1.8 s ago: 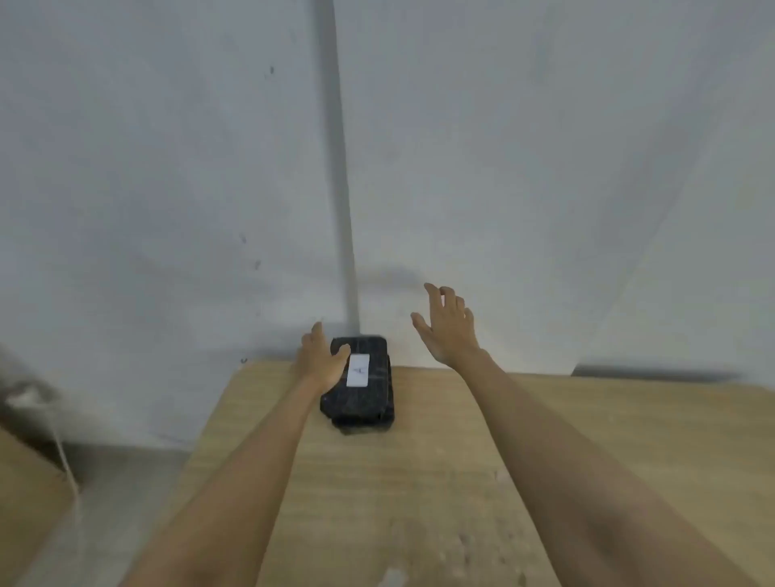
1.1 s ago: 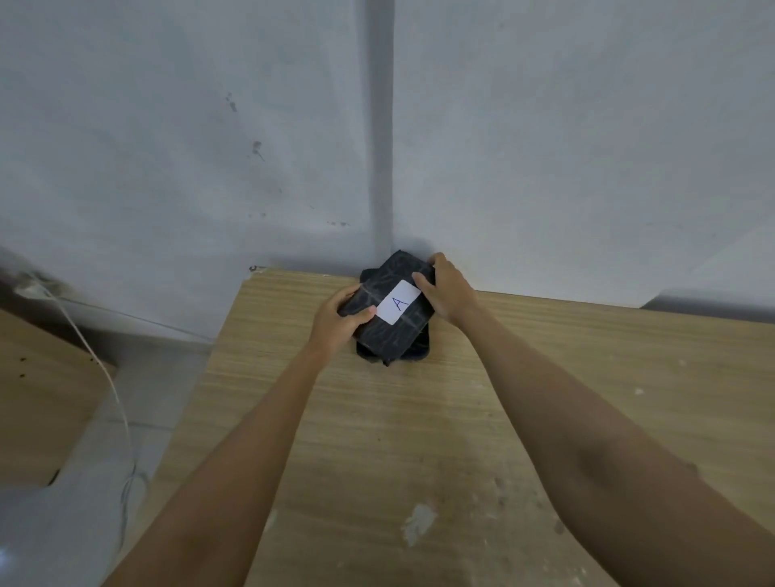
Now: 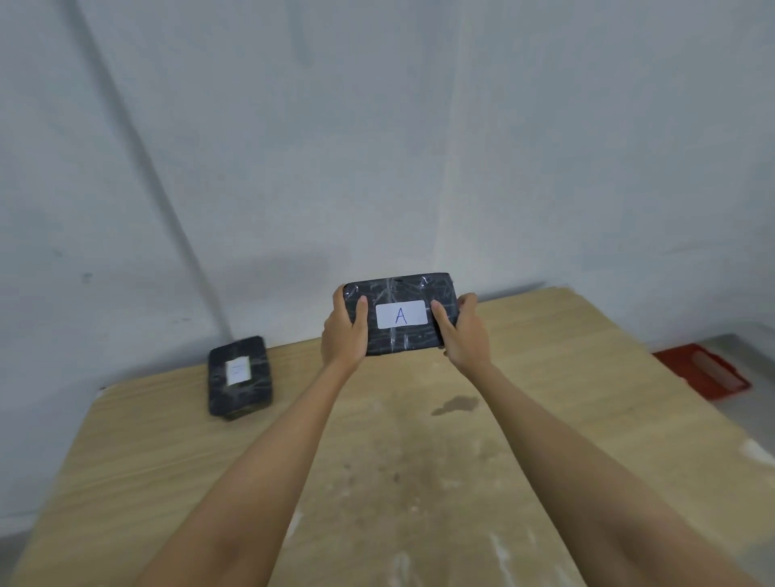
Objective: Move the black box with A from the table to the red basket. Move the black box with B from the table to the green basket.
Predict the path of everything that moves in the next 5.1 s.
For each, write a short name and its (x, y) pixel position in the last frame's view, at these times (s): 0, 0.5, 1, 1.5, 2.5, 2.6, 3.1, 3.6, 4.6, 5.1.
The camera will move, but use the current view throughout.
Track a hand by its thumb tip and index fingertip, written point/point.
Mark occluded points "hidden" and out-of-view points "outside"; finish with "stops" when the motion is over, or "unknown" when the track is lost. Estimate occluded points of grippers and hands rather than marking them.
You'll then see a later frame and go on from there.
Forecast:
black box labeled A: (401, 315) (714, 341) outside outside (771, 278) (759, 288) (711, 342) (683, 364) (700, 354) (700, 354)
left hand: (361, 297)/(349, 286) (670, 315)/(642, 302) outside outside (758, 278)/(735, 278) (748, 287)/(732, 289) (702, 344)/(693, 346) (677, 371)/(666, 369) (755, 259)/(734, 245) outside/(774, 184)
right hand: (434, 301)/(452, 313) (762, 334)/(773, 350) outside outside outside outside/(770, 293) (731, 352)/(719, 349) (699, 370)/(689, 367) outside/(768, 237) outside

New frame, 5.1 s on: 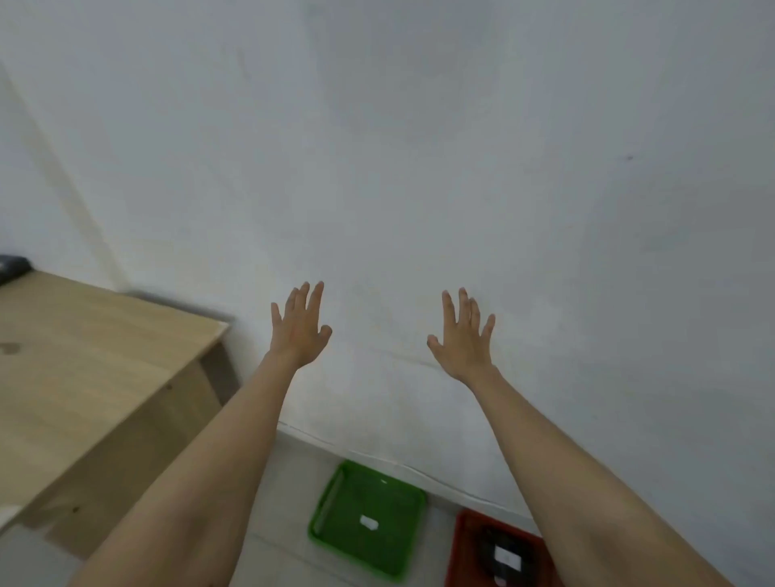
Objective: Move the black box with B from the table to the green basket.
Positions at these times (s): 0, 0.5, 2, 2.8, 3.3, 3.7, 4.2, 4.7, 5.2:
black box labeled B: (8, 267) (8, 267) (8, 267) (0, 277) outside outside outside outside outside
left hand: (314, 322)/(305, 279) (10, 312)/outside outside outside outside outside outside outside outside
right hand: (421, 333)/(440, 291) (128, 302)/(150, 252) outside outside/(2, 271) outside outside outside outside outside

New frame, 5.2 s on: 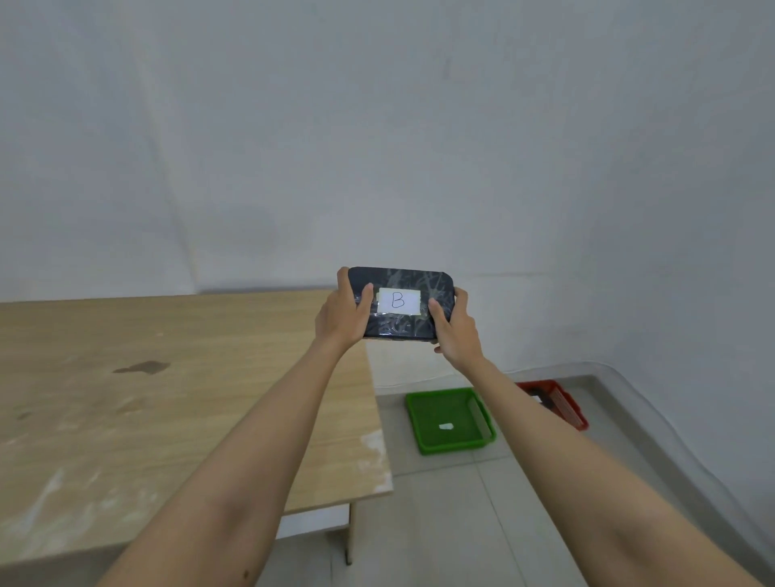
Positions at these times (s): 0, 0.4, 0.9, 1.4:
black box labeled B: (400, 303) (480, 282) (497, 291) (468, 359)
left hand: (372, 282)/(352, 270) (456, 265)/(439, 257) (478, 284)/(459, 277) (457, 360)/(443, 355)
right hand: (433, 300)/(447, 292) (504, 281)/(513, 280) (516, 289)/(522, 293) (482, 358)/(488, 357)

